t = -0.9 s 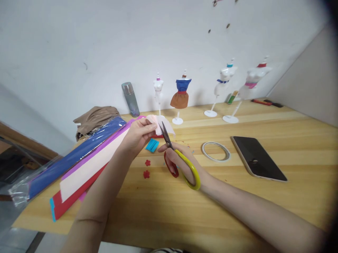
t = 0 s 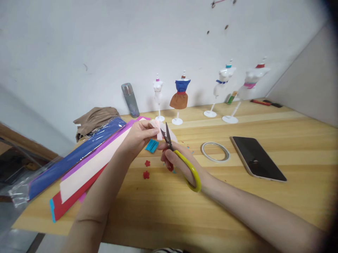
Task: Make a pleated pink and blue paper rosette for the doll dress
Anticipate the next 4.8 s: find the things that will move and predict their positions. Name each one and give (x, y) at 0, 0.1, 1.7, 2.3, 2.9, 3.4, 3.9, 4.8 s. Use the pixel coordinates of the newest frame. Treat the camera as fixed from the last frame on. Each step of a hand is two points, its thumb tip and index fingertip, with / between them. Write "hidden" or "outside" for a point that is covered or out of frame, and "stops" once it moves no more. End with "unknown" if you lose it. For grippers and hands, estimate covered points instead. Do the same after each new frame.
small pale pink paper strip: (158, 129) (158, 129) (152, 124) (152, 125) (158, 129) (163, 132) stops
right hand: (162, 149)/(161, 153) (162, 148)/(161, 152) (160, 153)/(156, 151) (164, 147)/(159, 154) (162, 147)/(165, 155) (163, 146)/(166, 152) (162, 146)/(166, 152) (161, 143)/(169, 154)

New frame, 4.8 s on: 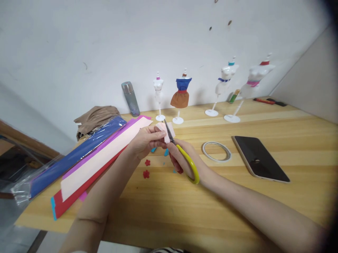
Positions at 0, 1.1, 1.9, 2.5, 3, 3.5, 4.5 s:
scissors with red and yellow handles: (176, 147) (179, 145) (174, 185) (169, 185) (172, 183) (170, 181) (170, 181)
small pale pink paper strip: (164, 131) (156, 130) (163, 135) (167, 138) (165, 136) (168, 129) (173, 136)
pale pink paper offcut: hidden (154, 123) (125, 121) (128, 126) stops
left hand: (170, 133)/(164, 137) (160, 131)/(163, 128) (119, 133)/(118, 134) (170, 141)/(165, 139) (169, 139)/(168, 137) (169, 135)/(164, 136) (175, 139)/(174, 138)
right hand: (161, 142)/(170, 154) (168, 135)/(165, 148) (175, 192)/(176, 187) (170, 195)/(166, 183) (173, 192)/(167, 176) (174, 168)/(175, 167) (171, 137)/(177, 138)

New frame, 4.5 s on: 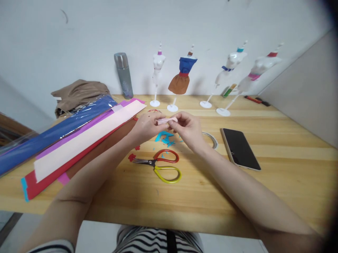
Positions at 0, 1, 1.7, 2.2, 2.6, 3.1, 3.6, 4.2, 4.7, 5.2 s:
small pale pink paper strip: (167, 121) (166, 131) (165, 127) (165, 129) (166, 127) (166, 129) (162, 132) (163, 132) (163, 130) (162, 128)
left hand: (168, 125)/(167, 124) (161, 134)/(159, 138) (162, 129)/(161, 133) (162, 130)/(162, 135) (165, 131)/(165, 129) (163, 135)/(165, 125) (144, 120)/(145, 122) (162, 133)/(161, 134) (163, 128)/(163, 130) (163, 124)/(161, 129)
right hand: (166, 121)/(171, 123) (163, 133)/(169, 135) (167, 127)/(168, 130) (164, 129)/(165, 132) (165, 129)/(165, 130) (166, 132)/(164, 132) (166, 131)/(164, 133) (162, 132)/(163, 134) (164, 131)/(160, 128) (164, 130)/(161, 124)

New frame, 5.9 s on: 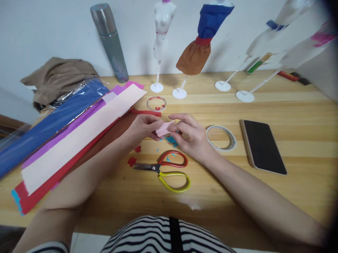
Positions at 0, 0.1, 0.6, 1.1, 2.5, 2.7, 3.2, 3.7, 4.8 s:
left hand: (167, 122)/(165, 128) (166, 122)/(164, 127) (173, 131)/(171, 126) (176, 137)/(171, 132) (171, 121)/(167, 129) (169, 124)/(168, 132) (176, 135)/(174, 128) (172, 132)/(167, 127) (174, 137)/(168, 135)
right hand: (172, 130)/(169, 133) (172, 130)/(169, 134) (170, 129)/(170, 119) (168, 126)/(174, 126) (166, 127)/(171, 127) (168, 124)/(173, 128) (171, 122)/(176, 127) (170, 126)/(172, 124) (166, 133)/(175, 137)

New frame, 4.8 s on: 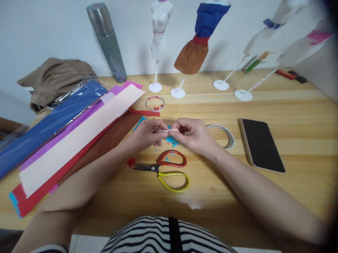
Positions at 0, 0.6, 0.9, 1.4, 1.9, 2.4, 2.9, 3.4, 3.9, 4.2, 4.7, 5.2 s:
scissors with red and yellow handles: (161, 169) (160, 170) (164, 170) (193, 144) (193, 146) (194, 144) (194, 144) (193, 144) (192, 147) (192, 147) (200, 146) (200, 144)
small pale pink paper strip: (167, 131) (161, 117) (158, 115) (163, 117) (171, 126) (173, 126) (174, 126) (173, 127) (171, 128) (171, 128) (170, 128) (175, 135)
left hand: (173, 137)/(167, 134) (161, 121)/(155, 121) (161, 119)/(157, 120) (167, 121)/(165, 120) (174, 130)/(175, 127) (174, 132)/(175, 127) (173, 130)/(174, 127) (174, 130)/(172, 132) (171, 131)/(169, 132) (170, 130)/(171, 130) (171, 130)/(170, 115) (176, 138)/(175, 116)
right hand: (165, 133)/(174, 137) (174, 171)/(154, 161) (181, 172)/(160, 161) (185, 165)/(183, 135) (181, 154)/(187, 140) (182, 153)/(186, 137) (182, 151)/(186, 139) (181, 151)/(186, 141) (181, 150)/(180, 142) (182, 148)/(178, 143) (188, 155)/(184, 144) (192, 148)/(186, 149)

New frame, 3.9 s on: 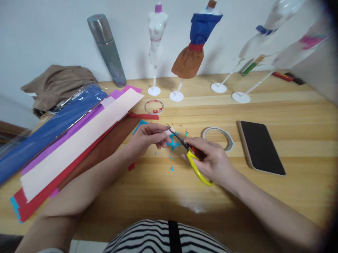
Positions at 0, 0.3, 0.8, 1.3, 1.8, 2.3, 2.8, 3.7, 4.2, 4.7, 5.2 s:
scissors with red and yellow handles: (190, 150) (190, 151) (197, 150) (197, 148) (197, 149) (197, 148) (196, 147) (198, 141) (193, 136) (193, 134) (185, 134)
small pale pink paper strip: (169, 132) (170, 132) (169, 132) (174, 139) (172, 140) (174, 139) (178, 147) (168, 144) (167, 132) (165, 130) (164, 129)
left hand: (169, 135)/(168, 135) (169, 134)/(169, 134) (169, 134)/(169, 119) (174, 142)/(173, 120) (171, 142)/(177, 131) (175, 140)/(175, 120) (180, 152)/(183, 138) (170, 148)/(179, 124) (172, 141)/(173, 115) (175, 135)/(167, 138) (169, 128)/(165, 129)
right hand: (180, 153)/(179, 145) (181, 151)/(177, 147) (186, 159)/(182, 148) (189, 152)/(185, 152) (194, 155)/(185, 155) (192, 155)/(185, 153) (190, 154)/(185, 151) (177, 154)/(186, 136) (167, 140)/(181, 124) (167, 136)/(185, 120) (163, 138)/(175, 126)

